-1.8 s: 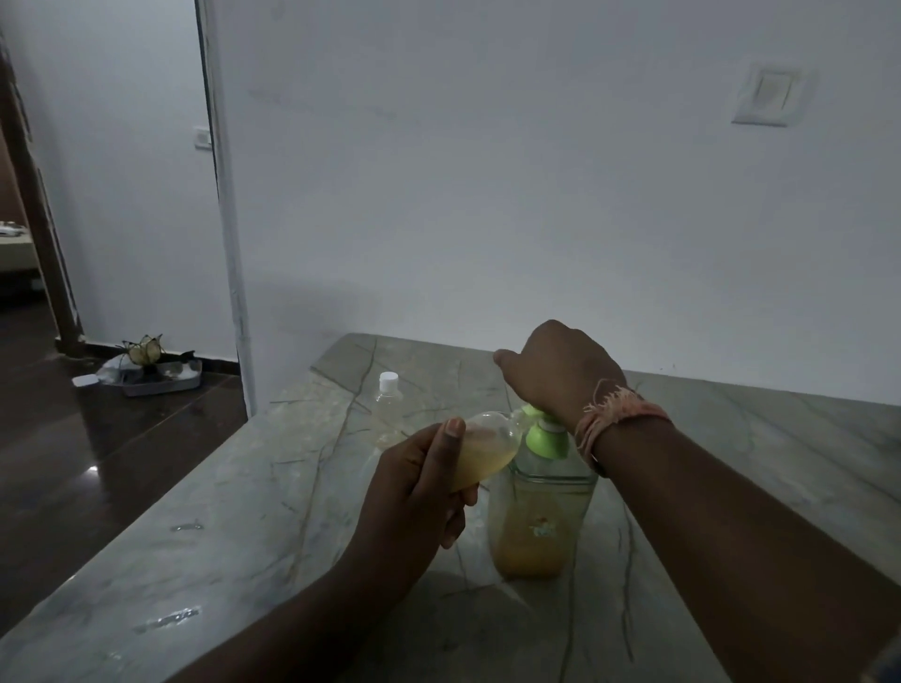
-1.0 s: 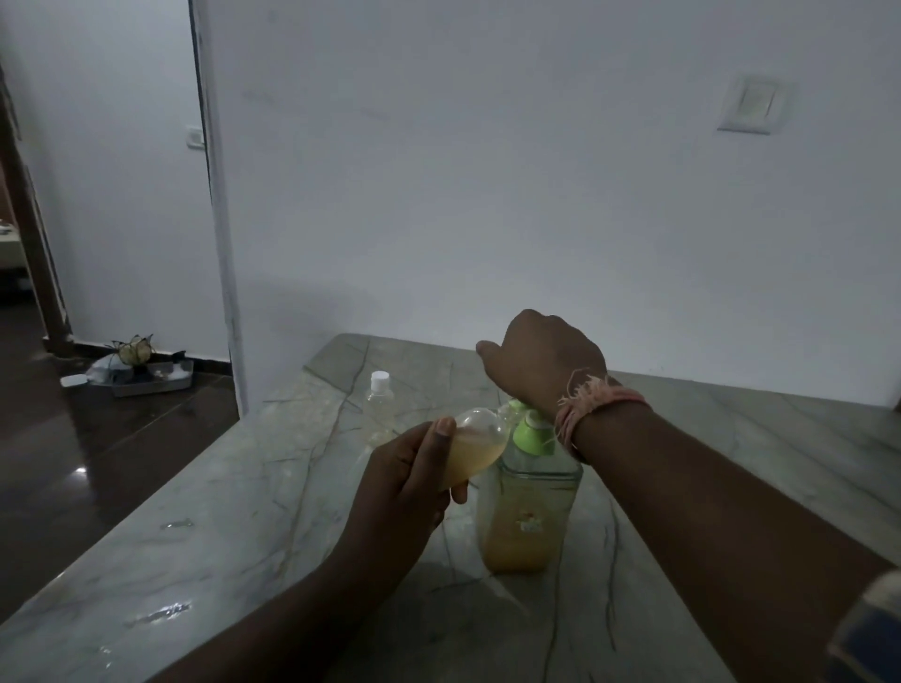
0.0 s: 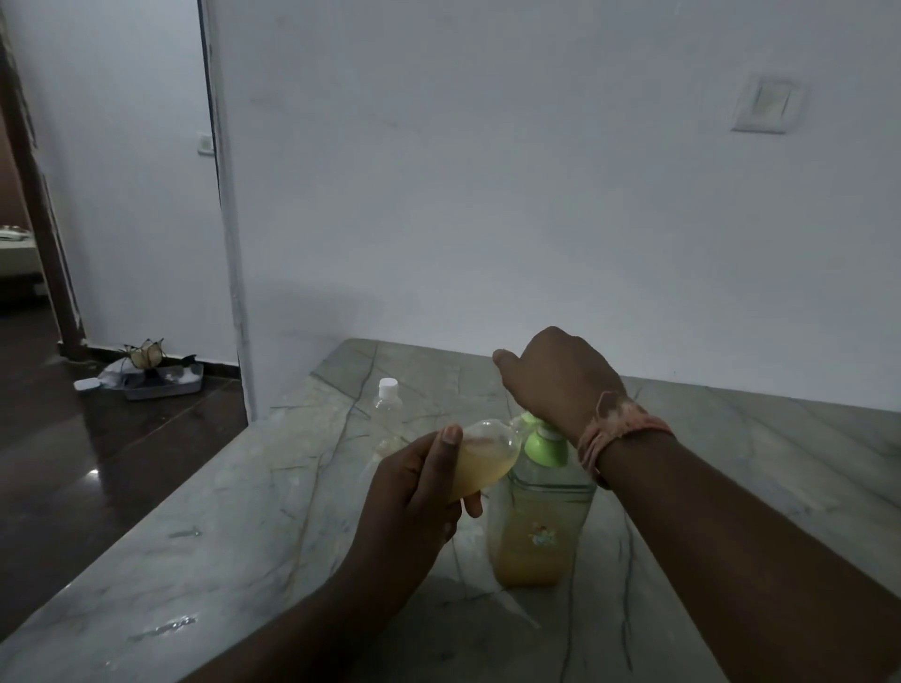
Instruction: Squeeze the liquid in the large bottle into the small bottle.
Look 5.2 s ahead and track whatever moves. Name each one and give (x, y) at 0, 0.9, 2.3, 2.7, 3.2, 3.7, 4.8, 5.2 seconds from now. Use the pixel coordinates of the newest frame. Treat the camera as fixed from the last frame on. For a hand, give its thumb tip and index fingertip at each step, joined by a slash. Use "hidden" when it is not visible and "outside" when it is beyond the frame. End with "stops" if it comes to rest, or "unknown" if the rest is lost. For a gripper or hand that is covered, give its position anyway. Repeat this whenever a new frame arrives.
left hand: (452, 432)/(487, 455) (456, 435)/(488, 449) (459, 436)/(486, 460) (468, 448)/(490, 460) (470, 447)/(490, 451) (471, 445)/(491, 454) (483, 460)/(501, 454) (480, 459)/(500, 451)

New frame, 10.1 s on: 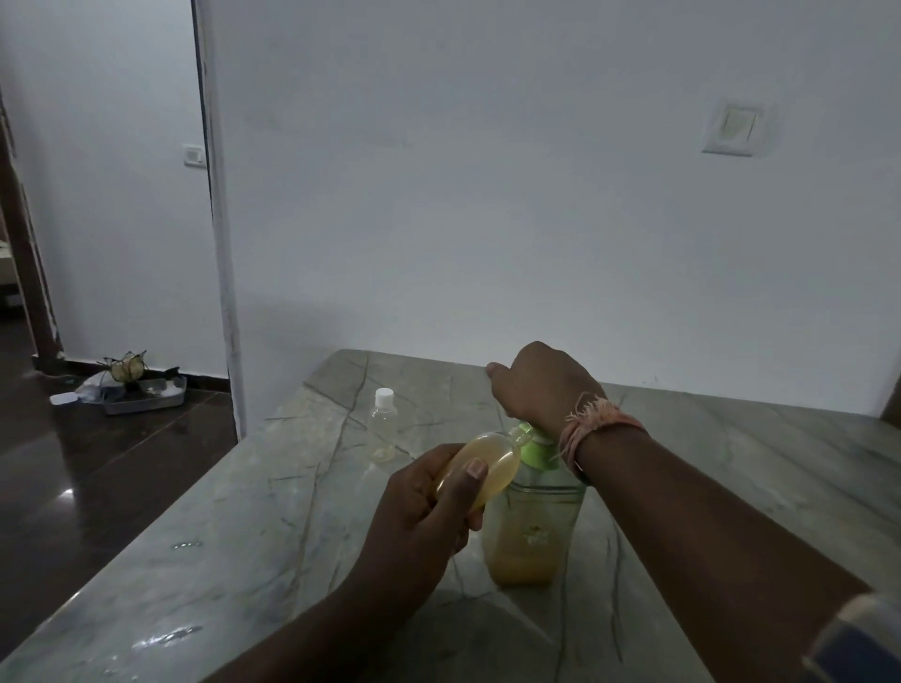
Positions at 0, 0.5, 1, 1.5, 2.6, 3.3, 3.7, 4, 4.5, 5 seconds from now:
right hand: (494, 362)/(513, 395) (494, 366)/(513, 395) (493, 359)/(513, 387) (498, 366)/(514, 389) (494, 366)/(515, 388) (500, 358)/(522, 383) (494, 349)/(519, 374) (497, 361)/(519, 382) (498, 359)/(519, 382) (509, 361)/(525, 385)

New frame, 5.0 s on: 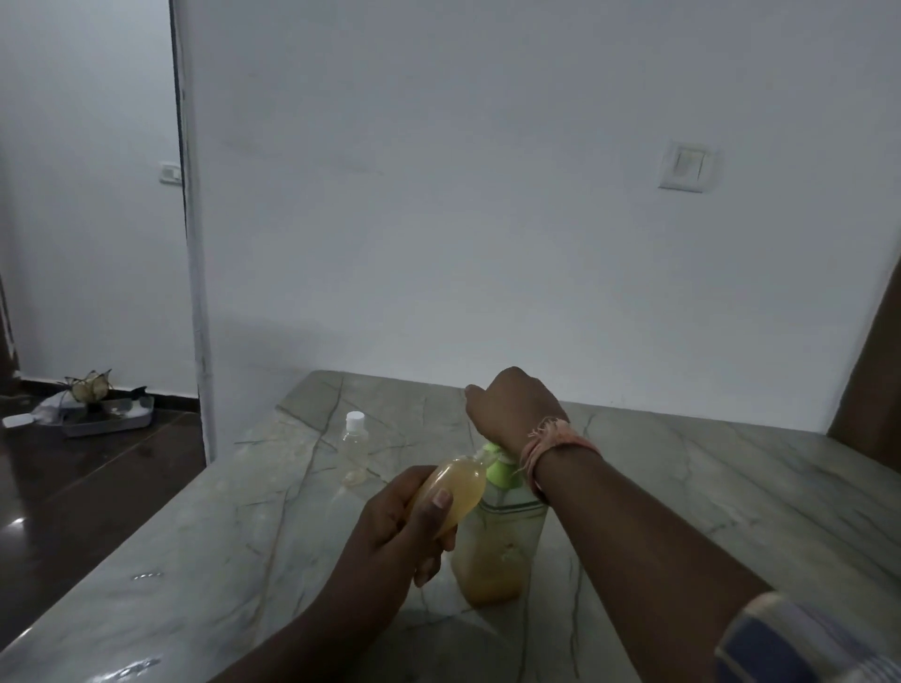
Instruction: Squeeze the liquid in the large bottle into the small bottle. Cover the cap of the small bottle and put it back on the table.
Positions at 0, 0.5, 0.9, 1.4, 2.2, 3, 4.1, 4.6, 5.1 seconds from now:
small oval clear bottle: (450, 497) (424, 480) (337, 440) (342, 440) (366, 450) (377, 453) (388, 455) (367, 453) (371, 450)
green bottle cap: hidden hidden (370, 529) (377, 506) (396, 385) (379, 408) hidden (359, 394) hidden
left hand: (450, 494)/(465, 483) (422, 478)/(432, 468) (332, 446)/(336, 436) (339, 447)/(339, 436) (364, 448)/(370, 439) (370, 448)/(382, 439) (388, 453)/(386, 438) (356, 445)/(378, 436) (372, 445)/(366, 426)
right hand: (476, 385)/(490, 409) (457, 333)/(481, 382) (362, 431)/(367, 422) (369, 515)/(368, 483) (400, 398)/(393, 360) (347, 359)/(418, 422) (376, 391)/(427, 409) (331, 396)/(387, 398) (375, 394)/(404, 408)

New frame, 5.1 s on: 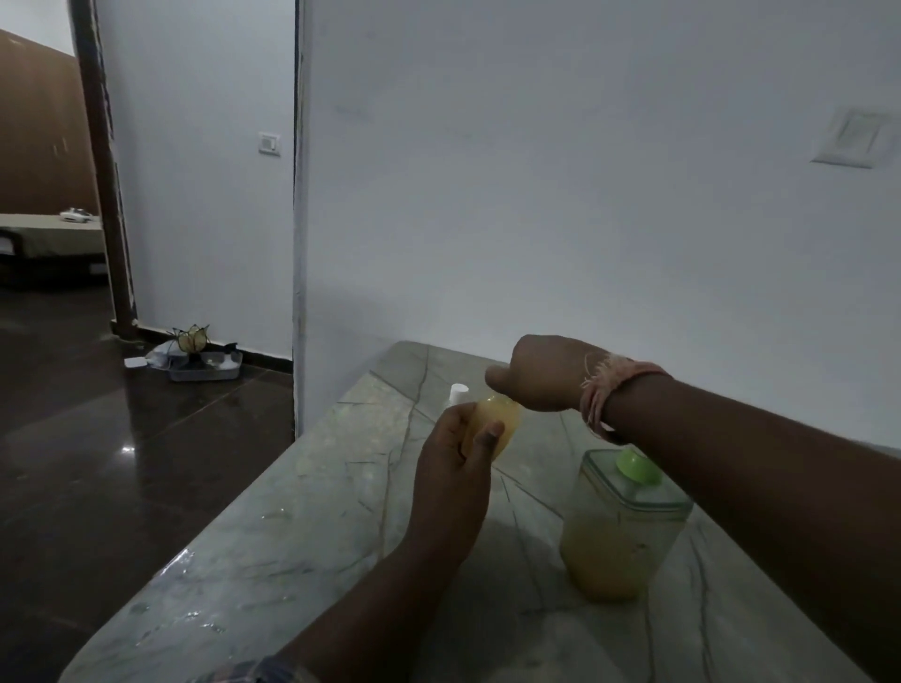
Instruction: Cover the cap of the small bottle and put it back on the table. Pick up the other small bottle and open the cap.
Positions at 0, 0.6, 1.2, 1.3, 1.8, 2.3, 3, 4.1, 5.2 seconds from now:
small oval clear bottle: (493, 425) (516, 424) stops
small clear bottle: hidden (451, 410) (451, 410) (451, 410) (462, 424) (475, 440) (486, 458) (442, 428) (553, 456)
white bottle cap: (459, 393) (459, 393) (459, 393) (459, 393) (468, 398) (482, 405) (505, 421) hidden hidden
left hand: (492, 421)/(482, 400) (450, 441)/(452, 408) (445, 446)/(451, 413) (440, 448)/(449, 412) (477, 435)/(444, 400) (503, 459)/(504, 434) (519, 474)/(513, 439) (465, 449)/(466, 421) (580, 481)/(563, 440)
right hand: (493, 369)/(524, 386) (511, 379)/(519, 365) (504, 364)/(512, 370) (473, 373)/(474, 367) (433, 382)/(459, 389) (465, 408)/(466, 410) (489, 430)/(492, 401) (473, 487)/(470, 476) (625, 347)/(619, 388)

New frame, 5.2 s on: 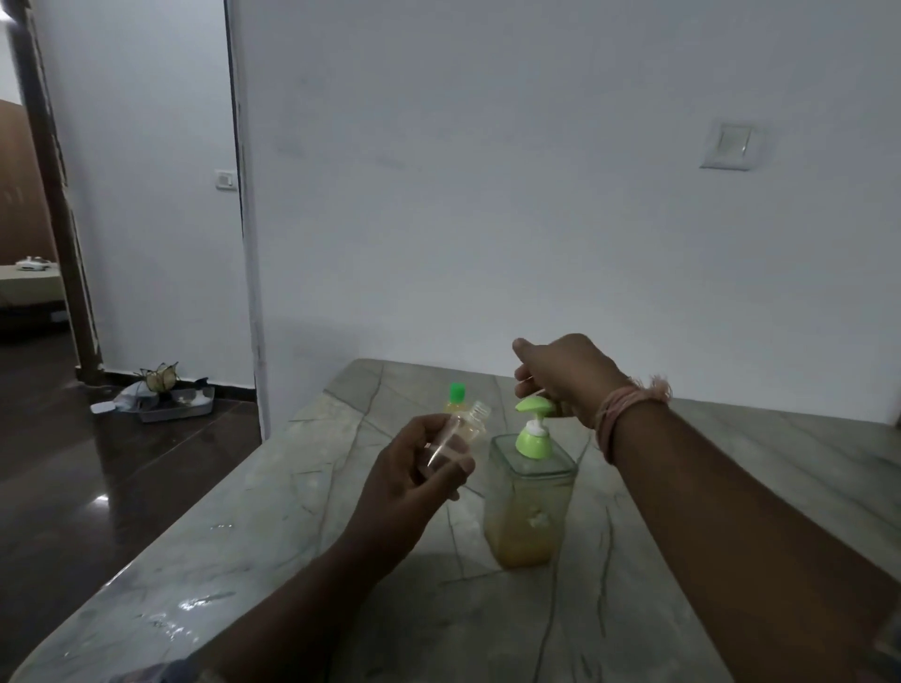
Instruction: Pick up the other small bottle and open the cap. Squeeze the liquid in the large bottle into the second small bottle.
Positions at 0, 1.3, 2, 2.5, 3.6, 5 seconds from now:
small clear bottle: (453, 442) (475, 453) stops
left hand: (473, 461)/(464, 428) (497, 467)/(491, 442) (469, 440)/(487, 442) (475, 451)/(493, 444) (468, 445)/(494, 447) (467, 445)/(489, 448)
right hand: (519, 344)/(518, 380) (513, 379)/(526, 397) (510, 368)/(520, 398) (511, 374)/(518, 402) (500, 373)/(525, 392) (505, 382)/(521, 399)

